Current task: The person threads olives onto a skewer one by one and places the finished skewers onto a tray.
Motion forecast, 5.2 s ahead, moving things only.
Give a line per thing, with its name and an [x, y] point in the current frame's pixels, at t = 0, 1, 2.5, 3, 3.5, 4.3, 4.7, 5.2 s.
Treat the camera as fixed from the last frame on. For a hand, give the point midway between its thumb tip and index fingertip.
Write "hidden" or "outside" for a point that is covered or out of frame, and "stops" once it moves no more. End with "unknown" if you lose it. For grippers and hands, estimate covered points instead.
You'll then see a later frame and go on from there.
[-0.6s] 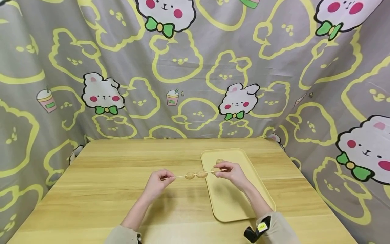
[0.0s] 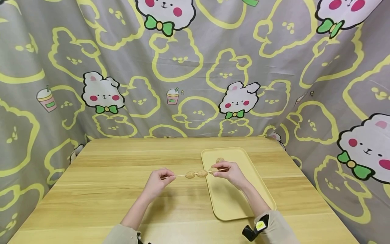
wooden skewer with olives: [190, 175] [185, 174] [177, 174] stops
yellow-brown olive: [213, 171] [210, 169] [201, 170] stops
left hand: [175, 179] [170, 178] [161, 179] stops
right hand: [213, 172] [217, 166] [220, 159] [219, 161] [219, 162] [216, 166] stops

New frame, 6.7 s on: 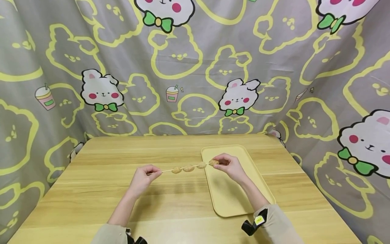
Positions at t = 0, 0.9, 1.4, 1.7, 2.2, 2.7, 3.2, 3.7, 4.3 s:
wooden skewer with olives: [177, 169] [179, 169] [180, 170] [181, 171] [183, 175] [188, 179] [198, 187] [209, 184] [215, 173]
yellow-brown olive: [202, 165] [203, 165] [203, 166] [203, 167] [205, 170] [207, 170] [215, 172] [223, 167] [225, 155]
yellow-brown olive: [214, 163] [214, 163] [214, 163] [214, 164] [214, 166] [216, 166] [223, 165] [228, 159] [228, 147]
left hand: [161, 174] [163, 174] [165, 174] [165, 175] [168, 180] [172, 189] [185, 202] [199, 202] [210, 190]
right hand: [214, 164] [213, 165] [213, 165] [213, 165] [214, 168] [216, 167] [223, 166] [232, 158] [258, 168]

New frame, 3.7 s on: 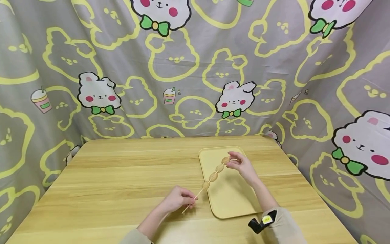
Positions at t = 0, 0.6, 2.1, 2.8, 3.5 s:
wooden skewer with olives: [206, 186] [213, 174] [227, 177] [228, 178] [230, 179]
yellow-brown olive: [220, 168] [222, 156] [224, 161] stops
yellow-brown olive: [225, 161] [225, 148] [223, 154] stops
left hand: [196, 203] [208, 191] [231, 190] [235, 193] [236, 191]
right hand: [229, 159] [255, 169] [267, 192] stops

